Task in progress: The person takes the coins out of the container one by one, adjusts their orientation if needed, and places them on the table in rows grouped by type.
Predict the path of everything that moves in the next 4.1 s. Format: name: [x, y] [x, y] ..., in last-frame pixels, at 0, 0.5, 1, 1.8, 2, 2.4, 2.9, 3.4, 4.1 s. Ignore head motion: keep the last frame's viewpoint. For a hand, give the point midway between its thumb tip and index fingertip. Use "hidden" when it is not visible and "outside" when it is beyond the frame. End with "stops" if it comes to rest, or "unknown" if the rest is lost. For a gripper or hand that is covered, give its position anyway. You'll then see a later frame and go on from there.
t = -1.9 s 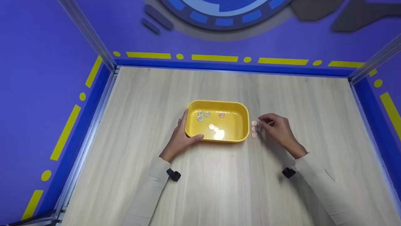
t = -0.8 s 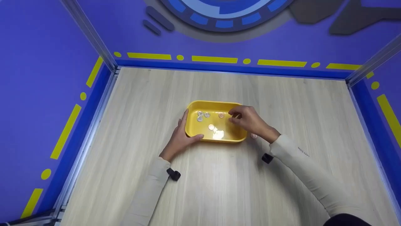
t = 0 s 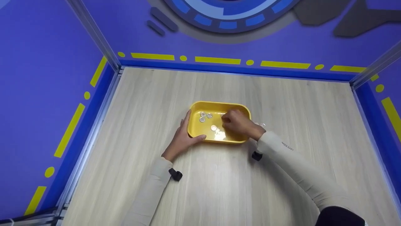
copper coin: [223, 118] [217, 122] [216, 123] [223, 121] [231, 119] [243, 118] [255, 116] [255, 119] [256, 119]
right hand: [227, 126] [219, 127] [218, 125] [227, 124] [234, 122] [245, 121] [256, 118] [257, 121] [258, 122]

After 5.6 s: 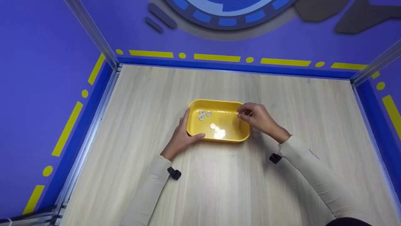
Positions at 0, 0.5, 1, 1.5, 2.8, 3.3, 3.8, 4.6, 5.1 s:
copper coin: [212, 126] [212, 126] [212, 126] [212, 126] [231, 122] [245, 121] [255, 118] [255, 112] [255, 112]
right hand: [239, 117] [229, 120] [220, 125] [215, 128] [233, 125] [246, 124] [256, 120] [257, 114] [257, 113]

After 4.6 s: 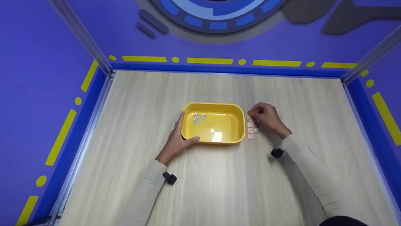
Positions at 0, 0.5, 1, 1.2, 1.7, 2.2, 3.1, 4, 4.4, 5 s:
right hand: [252, 115] [251, 114] [252, 115] [251, 115] [250, 111] [237, 112] [216, 120] [206, 124] stops

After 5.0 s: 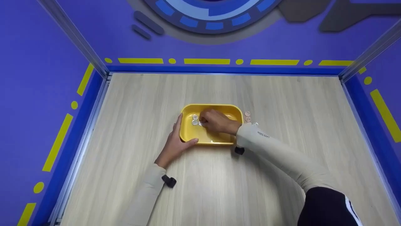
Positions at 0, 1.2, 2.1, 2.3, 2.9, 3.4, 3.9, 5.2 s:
silver coin: [200, 124] [224, 121] [240, 120] [244, 118] [254, 119] [254, 119] [254, 119] hidden
right hand: [205, 126] [227, 124] [243, 122] [248, 120] [257, 121] [257, 121] [256, 120] [229, 122]

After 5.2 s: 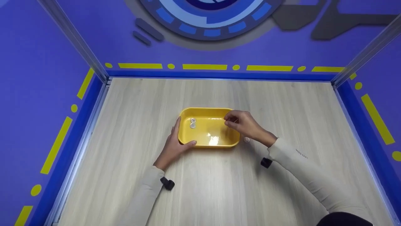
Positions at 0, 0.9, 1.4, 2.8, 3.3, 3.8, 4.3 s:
silver coin: [192, 126] [192, 126] [192, 126] [192, 126] [194, 128] [199, 130] [205, 128]
right hand: [226, 125] [211, 126] [203, 128] [195, 129] [195, 131] [201, 132] [208, 131]

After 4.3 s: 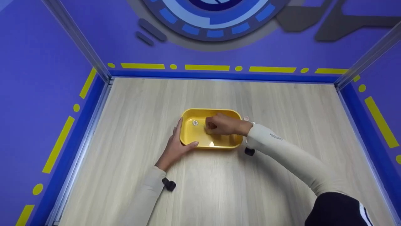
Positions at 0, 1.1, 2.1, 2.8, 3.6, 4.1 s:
silver coin: [207, 129] [233, 123] [245, 121] [251, 118] [251, 119] hidden
right hand: [210, 132] [234, 126] [251, 121] stops

